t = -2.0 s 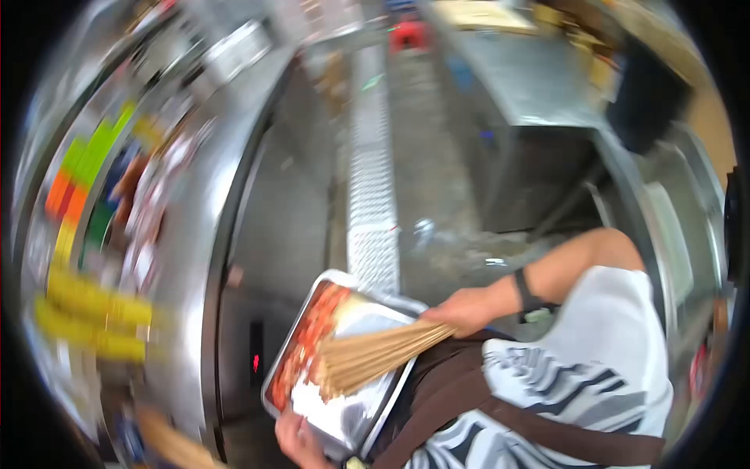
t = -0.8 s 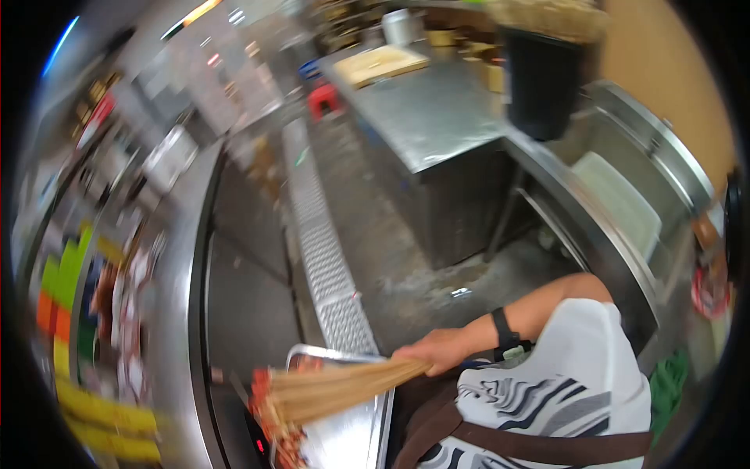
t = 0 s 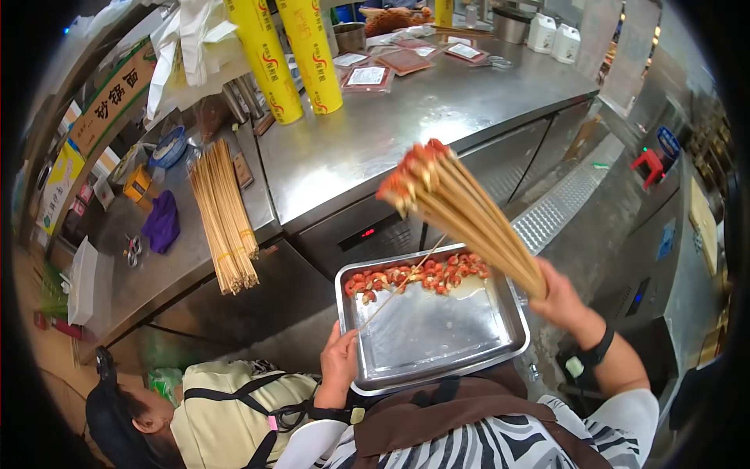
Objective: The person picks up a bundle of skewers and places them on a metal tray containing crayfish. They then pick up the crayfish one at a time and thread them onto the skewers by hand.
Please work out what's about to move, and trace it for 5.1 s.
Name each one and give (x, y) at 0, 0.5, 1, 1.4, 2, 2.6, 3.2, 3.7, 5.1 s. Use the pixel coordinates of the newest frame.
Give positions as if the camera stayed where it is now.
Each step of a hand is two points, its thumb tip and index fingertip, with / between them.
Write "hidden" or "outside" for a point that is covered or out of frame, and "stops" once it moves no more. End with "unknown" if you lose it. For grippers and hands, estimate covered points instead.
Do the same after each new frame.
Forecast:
bundle of crayfish-tipped skewers: (466, 213) (365, 141) stops
bundle of bare bamboo skewers: (211, 225) (211, 225) (211, 225) (211, 225) (211, 225) (212, 226) (198, 246) (382, 230) hidden
single bamboo skewer: (401, 285) (401, 285) (401, 285) (401, 285) (430, 268) (433, 305) (417, 333) (429, 314) hidden
metal tray of crayfish: (431, 317) (413, 315) (416, 313) (415, 312) stops
left hand: (354, 340)/(356, 332) (338, 353)/(340, 346) (343, 340)/(345, 330) (351, 338)/(352, 330) (356, 362)/(341, 339) (229, 254)/(218, 261) (245, 279)/(243, 250) (402, 288)/(401, 294) unknown
right hand: (532, 297)/(529, 257) (439, 169)/(421, 139) (423, 217)/(416, 199) (413, 306)/(412, 302) (417, 295)/(413, 298) (417, 327)/(412, 328) (418, 329)/(410, 330) (434, 318)/(425, 318) unknown

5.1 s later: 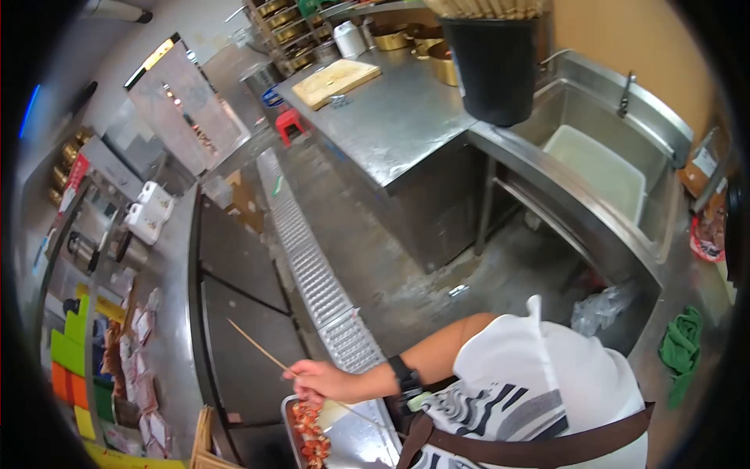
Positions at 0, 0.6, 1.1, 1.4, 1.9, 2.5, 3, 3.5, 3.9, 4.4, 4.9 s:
single bamboo skewer: hidden (309, 428) (358, 264) (347, 259) (324, 253) (282, 311) (247, 458) outside hidden hidden hidden

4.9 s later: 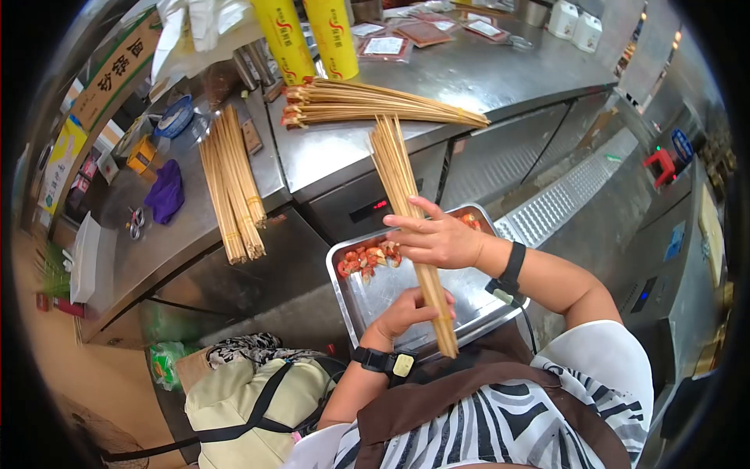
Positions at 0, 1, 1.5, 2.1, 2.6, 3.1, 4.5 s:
bundle of bare bamboo skewers: (415, 232) (309, 69) (430, 271) (426, 320) (436, 292) (460, 293) (484, 312)
left hand: (440, 307)/(449, 300) (401, 276)/(416, 271) (365, 269)/(394, 249) (393, 286)/(400, 288) (417, 283)/(424, 285) (443, 284)/(451, 285) (436, 280)/(442, 280)
right hand: (415, 248)/(408, 244) (287, 61)/(292, 66) (418, 270)/(405, 257) (513, 354)/(515, 354) (478, 283)/(477, 287) (506, 279)/(503, 285) (473, 315)/(470, 320)

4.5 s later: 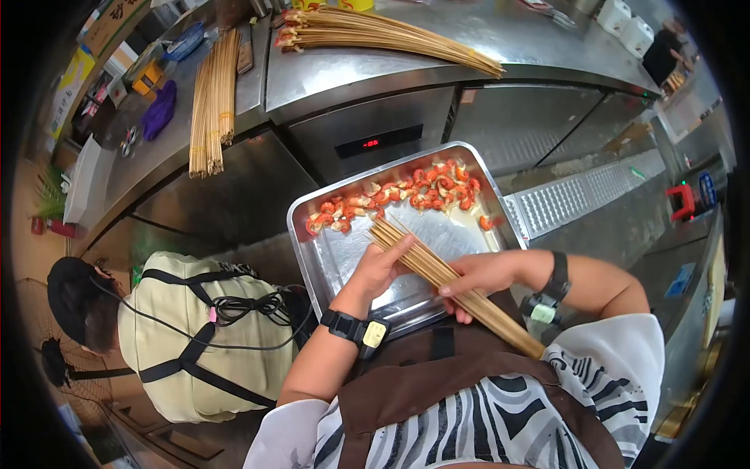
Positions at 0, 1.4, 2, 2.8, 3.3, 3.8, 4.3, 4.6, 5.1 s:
bundle of bare bamboo skewers: (455, 287) (480, 257) (470, 264) stops
red crayfish tail: hidden hidden (351, 196) (386, 205) (388, 203) (390, 204) (393, 211) (400, 213) (402, 214)
left hand: (406, 235)/(415, 238) (409, 224)/(411, 216) (357, 217)/(366, 205) (386, 204)/(392, 204) (390, 201)/(397, 201) (391, 203)/(402, 204) (398, 209)/(408, 211) (403, 212)/(415, 215) (394, 206)/(403, 210)
right hand: (440, 287)/(437, 292) (433, 236)/(426, 249) (431, 244)/(414, 237) (431, 234)/(421, 239) stops

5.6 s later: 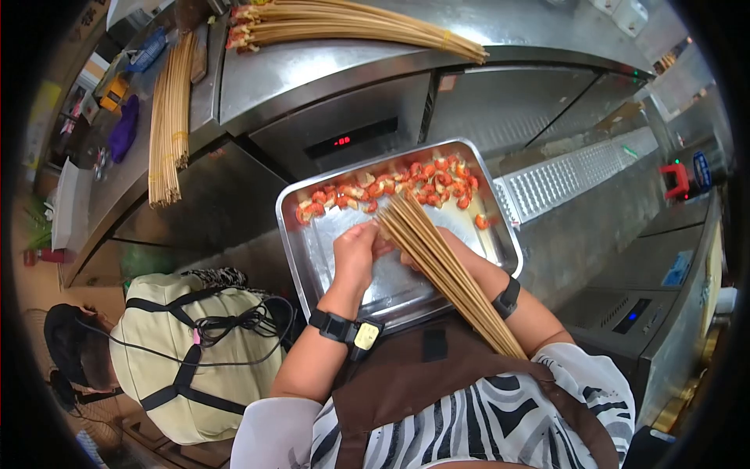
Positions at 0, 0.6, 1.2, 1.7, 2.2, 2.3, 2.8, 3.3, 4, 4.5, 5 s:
bundle of bare bamboo skewers: (452, 276) (461, 268) (462, 261) (449, 265) (454, 267) (455, 267) (451, 265) (449, 263) (451, 265) (455, 271) (456, 272)
red crayfish tail: (379, 231) (395, 224) (390, 238) (376, 234) (384, 233) (384, 233) (382, 232) (383, 231) (384, 234) hidden hidden
red crayfish tail: hidden hidden hidden (294, 209) (353, 217) (356, 216) (356, 218) (361, 216) (366, 217) (375, 225) (379, 226)
left hand: (375, 221)/(383, 225) (390, 218)/(384, 201) (383, 224)/(378, 208) (309, 215)/(300, 206) (349, 223)/(349, 212) (356, 223)/(357, 212) (354, 216)/(357, 203) (356, 212)/(358, 204) (358, 210)/(364, 205) (368, 220)/(376, 217) (373, 224)/(382, 223)
right hand: (407, 251)/(397, 243) (412, 255)/(397, 265) (415, 244)/(401, 242) (405, 255)/(383, 240) (408, 251)/(395, 251) (407, 250)/(392, 248) (407, 250)/(385, 235) (407, 248)/(392, 246) (411, 248)/(394, 250) (419, 252)/(401, 253) (414, 252)/(402, 252)

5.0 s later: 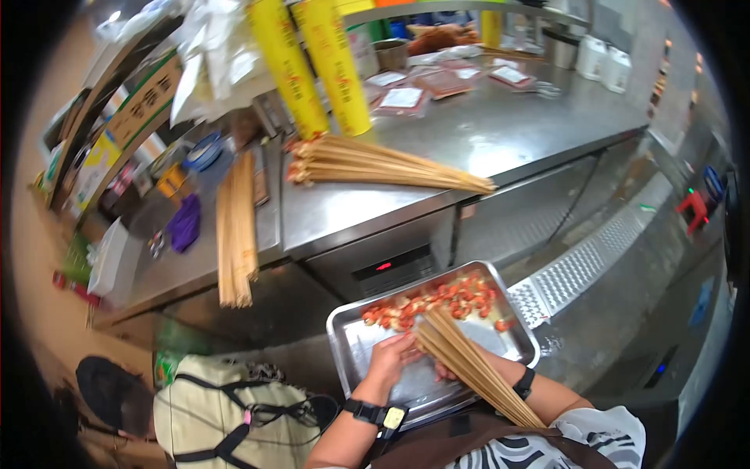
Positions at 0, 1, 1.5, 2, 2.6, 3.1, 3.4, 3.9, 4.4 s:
red crayfish tail: hidden hidden hidden hidden (376, 315) (399, 326) (408, 329) stops
left hand: (410, 336)/(417, 335) (417, 334)/(414, 324) (421, 336)/(418, 325) (417, 335)/(415, 322) (395, 334)/(394, 318) (395, 322)/(394, 314) (402, 326)/(407, 316) stops
right hand: (443, 357)/(433, 358) (439, 366)/(427, 372) (446, 347)/(435, 361) (445, 345)/(432, 350) (452, 351)/(431, 339) (450, 351)/(429, 345) stops

